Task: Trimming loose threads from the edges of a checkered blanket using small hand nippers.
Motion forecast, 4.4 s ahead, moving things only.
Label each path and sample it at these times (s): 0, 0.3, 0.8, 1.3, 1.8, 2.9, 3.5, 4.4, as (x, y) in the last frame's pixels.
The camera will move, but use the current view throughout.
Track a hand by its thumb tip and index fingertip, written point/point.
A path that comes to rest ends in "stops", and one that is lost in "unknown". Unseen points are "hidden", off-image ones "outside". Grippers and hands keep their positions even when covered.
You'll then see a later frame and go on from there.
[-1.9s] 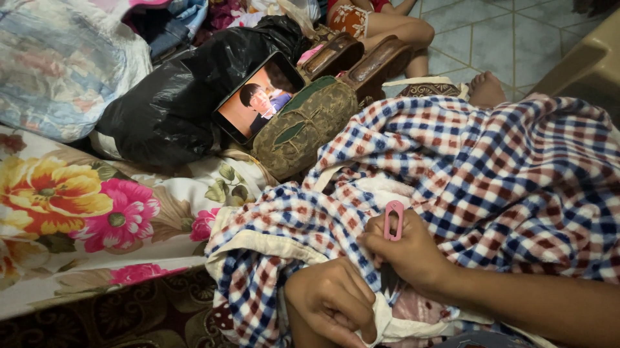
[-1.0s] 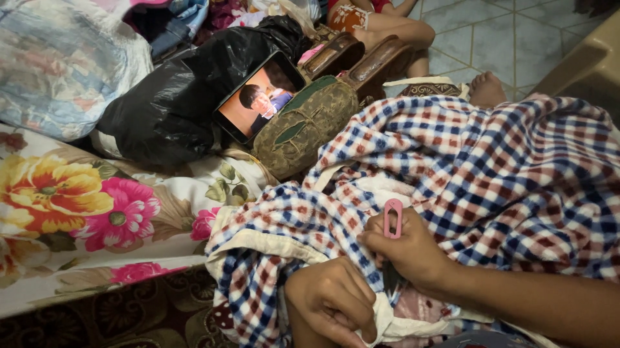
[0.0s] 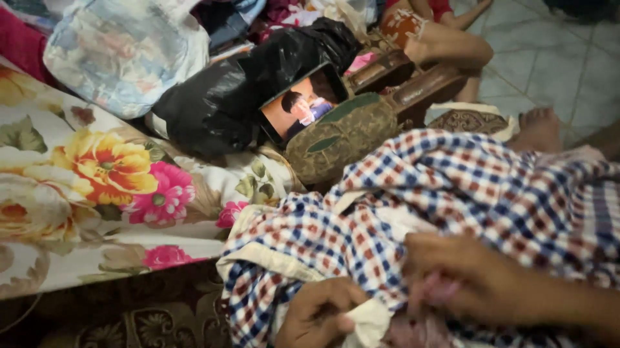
pink thread nippers: (433, 290) (429, 317) (446, 295) (458, 280) (429, 248) (412, 229) (393, 230) (441, 260)
checkered blanket with cream trim: (426, 213) (401, 227) (344, 249) (368, 244) (371, 241) (368, 229) (367, 230) (363, 232)
left hand: (352, 325)/(343, 324) outside/(309, 347) (297, 330)/(298, 324) outside (375, 311)/(376, 309) (375, 297)/(382, 294) (374, 303)/(382, 302) (363, 282)/(369, 281)
right hand: (416, 290)/(421, 305) (416, 304)/(404, 293) (405, 271)/(380, 263) (461, 271)/(420, 266) (432, 223)/(410, 233) (392, 235)/(401, 244) (383, 240)/(390, 238) (459, 279)/(436, 251)

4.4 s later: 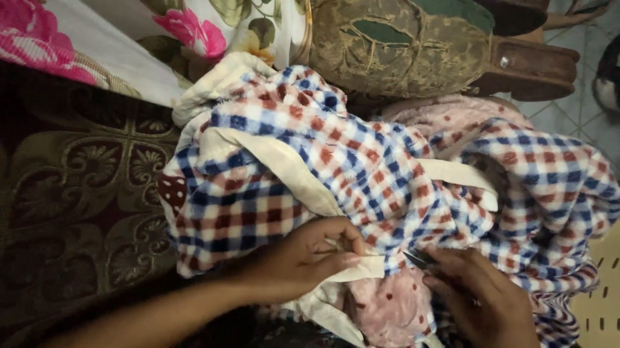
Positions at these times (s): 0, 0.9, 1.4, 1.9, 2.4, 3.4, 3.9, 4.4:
pink thread nippers: (426, 263) (393, 267) (387, 264) stops
left hand: (350, 259)/(357, 260) (343, 276)/(343, 274) (340, 277)/(340, 276) (338, 276)/(336, 275) (334, 275)/(329, 273) (329, 270)/(329, 267) (327, 267)/(324, 269) (323, 267)/(321, 268)
right hand: (431, 289)/(430, 254) (394, 276)/(397, 254) (392, 272)/(396, 251) (388, 273)/(393, 256) (387, 276)/(393, 261) (383, 276)/(390, 260) (387, 274)/(395, 263) (388, 277)/(394, 265)

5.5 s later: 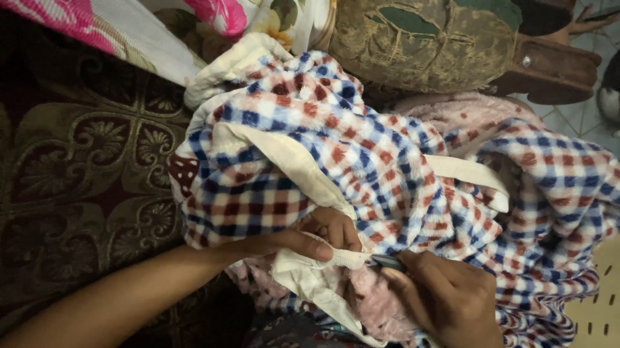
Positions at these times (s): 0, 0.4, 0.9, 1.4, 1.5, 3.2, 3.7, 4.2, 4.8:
pink thread nippers: (390, 262) (387, 262) (386, 264) (390, 267) (418, 291) hidden hidden hidden (458, 299)
checkered blanket with cream trim: (392, 193) (393, 195) (394, 195) (398, 196) (398, 200) (408, 210) (404, 206) (405, 202) (407, 199)
left hand: (325, 257)/(324, 256) (324, 257)/(320, 255) (323, 255)/(323, 252) (322, 258)/(337, 258) (324, 257)/(330, 253) (395, 314)/(377, 304) (390, 332)/(377, 311) (391, 320)/(381, 314) (393, 312)/(382, 303)
right hand: (393, 271)/(405, 265) (389, 271)/(399, 264) (388, 274)/(397, 266) (386, 274)/(397, 275) (396, 286)/(407, 257) unknown

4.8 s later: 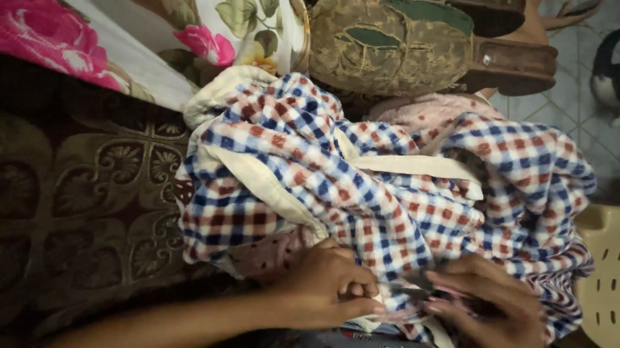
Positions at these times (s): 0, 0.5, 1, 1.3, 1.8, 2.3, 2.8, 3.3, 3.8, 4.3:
pink thread nippers: (441, 294) (510, 333) (422, 300) (429, 300) (449, 295) (450, 297) (443, 295) (441, 289) (438, 288) (436, 284)
checkered blanket with cream trim: (386, 203) (389, 201) (387, 211) (392, 217) (393, 222) (390, 220) stops
left hand: (377, 309)/(369, 302) (374, 318)/(371, 310) (370, 313)/(364, 310) (371, 313)/(368, 307) (361, 314)/(364, 316) (357, 318)/(358, 317) (355, 321)/(356, 321) (355, 322)/(353, 322) (355, 325)/(349, 324) (352, 331)/(345, 329)
right hand: (431, 309)/(428, 276) (527, 335)/(527, 329) (464, 283)/(413, 303) (437, 266)/(428, 294) (450, 304)/(434, 303) (428, 270)/(431, 301) (417, 270)/(431, 301) (417, 265)/(430, 292) (410, 266)/(424, 295) (411, 261)/(423, 290)

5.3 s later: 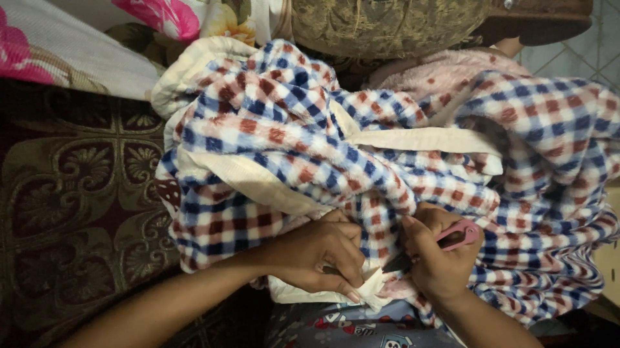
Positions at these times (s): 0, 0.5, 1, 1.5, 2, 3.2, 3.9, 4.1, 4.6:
pink thread nippers: (439, 243) (453, 239) (448, 253) (429, 238) (435, 249) (430, 247) (454, 224) (448, 224) (445, 224)
left hand: (357, 301)/(350, 298) (359, 302)/(350, 296) (375, 301)/(361, 283) (379, 284)/(362, 279) (378, 280)/(371, 276) (377, 279)/(369, 273) (377, 280)/(372, 277) stops
right hand: (408, 225)/(426, 252) (422, 223)/(440, 247) (408, 262)/(440, 255) (404, 242)/(427, 234) (489, 194)/(439, 235) (502, 210)/(430, 244) (433, 192)/(434, 228) (427, 194)/(426, 228) (421, 195)/(424, 231)

